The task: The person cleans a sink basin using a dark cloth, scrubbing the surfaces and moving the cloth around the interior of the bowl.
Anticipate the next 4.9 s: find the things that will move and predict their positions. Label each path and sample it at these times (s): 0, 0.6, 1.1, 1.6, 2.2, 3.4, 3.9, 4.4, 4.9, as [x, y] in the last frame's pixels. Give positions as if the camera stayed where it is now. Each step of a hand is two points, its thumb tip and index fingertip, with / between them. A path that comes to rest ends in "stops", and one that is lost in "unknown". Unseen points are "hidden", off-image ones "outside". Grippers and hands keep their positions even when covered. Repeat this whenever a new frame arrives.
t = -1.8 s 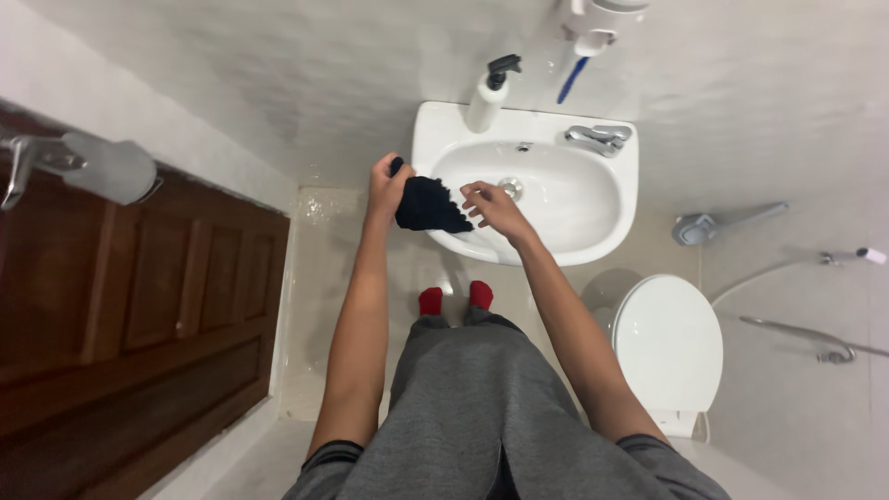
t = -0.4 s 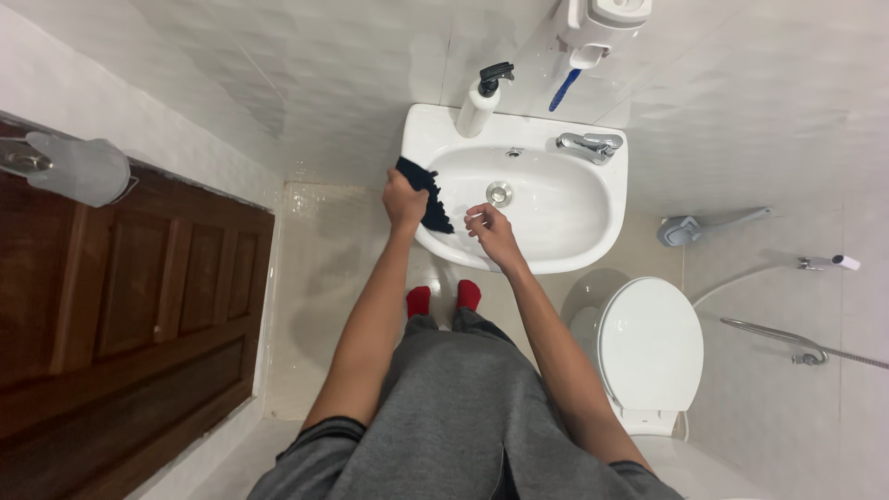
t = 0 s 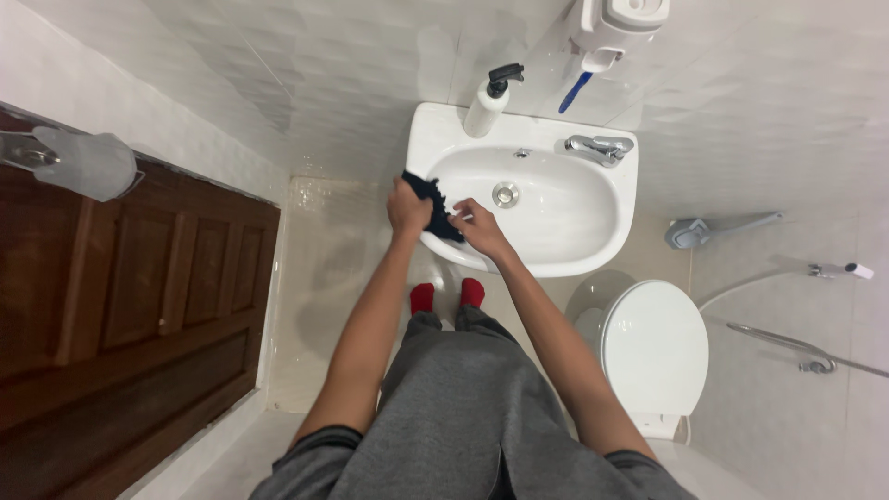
dark cloth: [435, 208] [434, 177] [435, 185] [414, 205] [450, 235] [577, 254] [600, 214] [597, 208] [587, 237]
left hand: [426, 199]/[405, 184] [449, 174]/[408, 120] [436, 186]/[405, 150] [388, 191]/[385, 184] [415, 200]/[407, 187] [586, 232]/[558, 268] [579, 190]/[581, 227] [564, 188]/[575, 220] [573, 250]/[555, 248]
right hand: [450, 217]/[456, 209] [467, 240]/[465, 220] [458, 220]/[455, 206] [409, 185]/[419, 189] [432, 253]/[433, 229] [568, 265]/[570, 264] [580, 217]/[636, 182] [580, 214]/[623, 207] [577, 249]/[583, 247]

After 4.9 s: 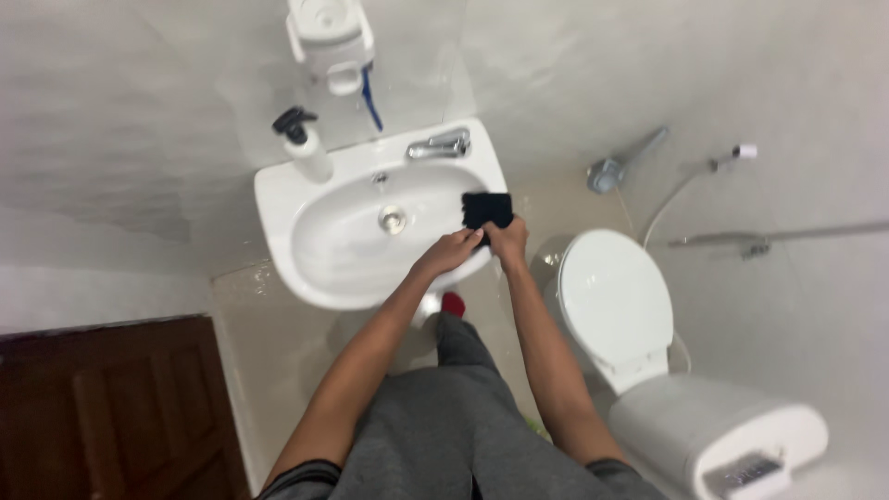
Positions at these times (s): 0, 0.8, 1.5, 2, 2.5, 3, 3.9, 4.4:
dark cloth: [486, 212] [461, 263] [477, 206] [469, 191] [474, 212] [453, 272] [456, 258] [464, 228]
left hand: [478, 230]/[471, 235] [435, 300]/[420, 274] [466, 227]/[456, 214] [474, 232]/[463, 226] [457, 246]/[456, 239] [394, 279]/[401, 269] [404, 257]/[413, 254] [447, 246]/[442, 249]
right hand: [482, 227]/[490, 223] [449, 263]/[458, 266] [478, 214]/[497, 208] [478, 205]/[497, 164] [468, 222]/[499, 214] [439, 276]/[471, 288] [445, 262]/[471, 273] [465, 233]/[495, 227]

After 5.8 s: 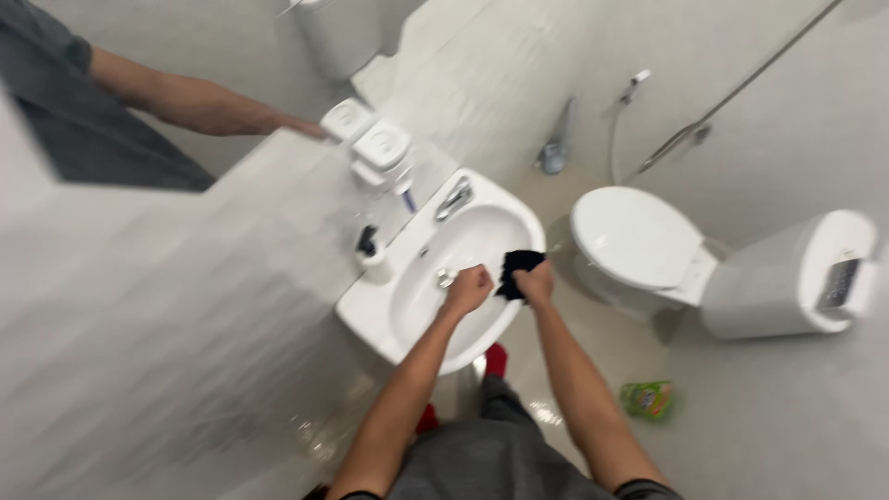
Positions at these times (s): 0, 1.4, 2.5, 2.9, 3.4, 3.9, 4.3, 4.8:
dark cloth: [520, 271] [511, 247] [506, 245] [495, 289] [453, 323] [445, 334] [496, 301] [486, 234]
left hand: [492, 275]/[489, 273] [502, 263]/[500, 264] [493, 234]/[491, 236] [472, 283]/[472, 282] [440, 313]/[442, 311] [443, 306]/[445, 303] [458, 296]/[460, 293] [482, 256]/[482, 252]
right hand: [515, 273]/[522, 256] [512, 247]/[534, 233] [501, 251]/[508, 230] [493, 290]/[513, 278] [450, 324]/[478, 321] [438, 334]/[468, 326] [492, 302]/[507, 291] [492, 241]/[504, 203]

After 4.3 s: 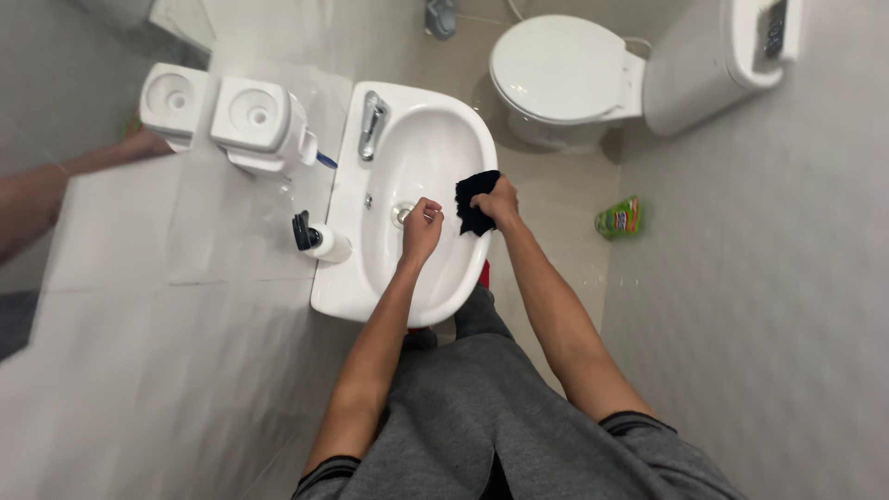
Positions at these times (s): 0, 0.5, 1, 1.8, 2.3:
dark cloth: [476, 201] [437, 134] [454, 120] [436, 230] [422, 219]
left hand: [438, 213]/[439, 210] [445, 161]/[443, 157] [448, 151]/[447, 149] [409, 259]/[401, 260] [405, 277]/[375, 273]
right hand: [473, 204]/[483, 186] [448, 139]/[443, 90] [459, 131]/[453, 90] [436, 260]/[415, 229] [429, 256]/[401, 210]

